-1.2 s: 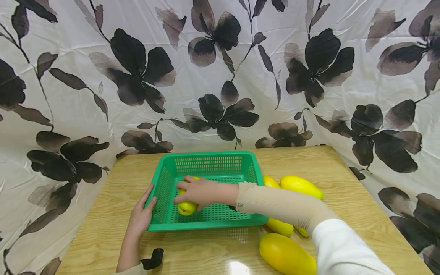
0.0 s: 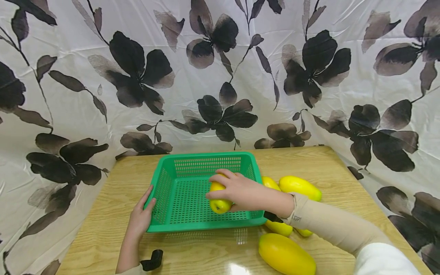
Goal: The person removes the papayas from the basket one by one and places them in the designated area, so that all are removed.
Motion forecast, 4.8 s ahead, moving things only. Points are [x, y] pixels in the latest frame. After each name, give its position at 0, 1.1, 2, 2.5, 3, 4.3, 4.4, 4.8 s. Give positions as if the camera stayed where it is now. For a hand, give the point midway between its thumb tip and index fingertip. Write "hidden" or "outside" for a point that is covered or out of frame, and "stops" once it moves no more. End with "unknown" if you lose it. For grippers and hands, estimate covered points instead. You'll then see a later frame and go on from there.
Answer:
yellow papaya: [220, 196] [276, 199] [309, 217] [316, 231] [316, 238] [311, 243] stops
right hand: [211, 204] [266, 205] [296, 221] [302, 234] [301, 242] [294, 246] stops

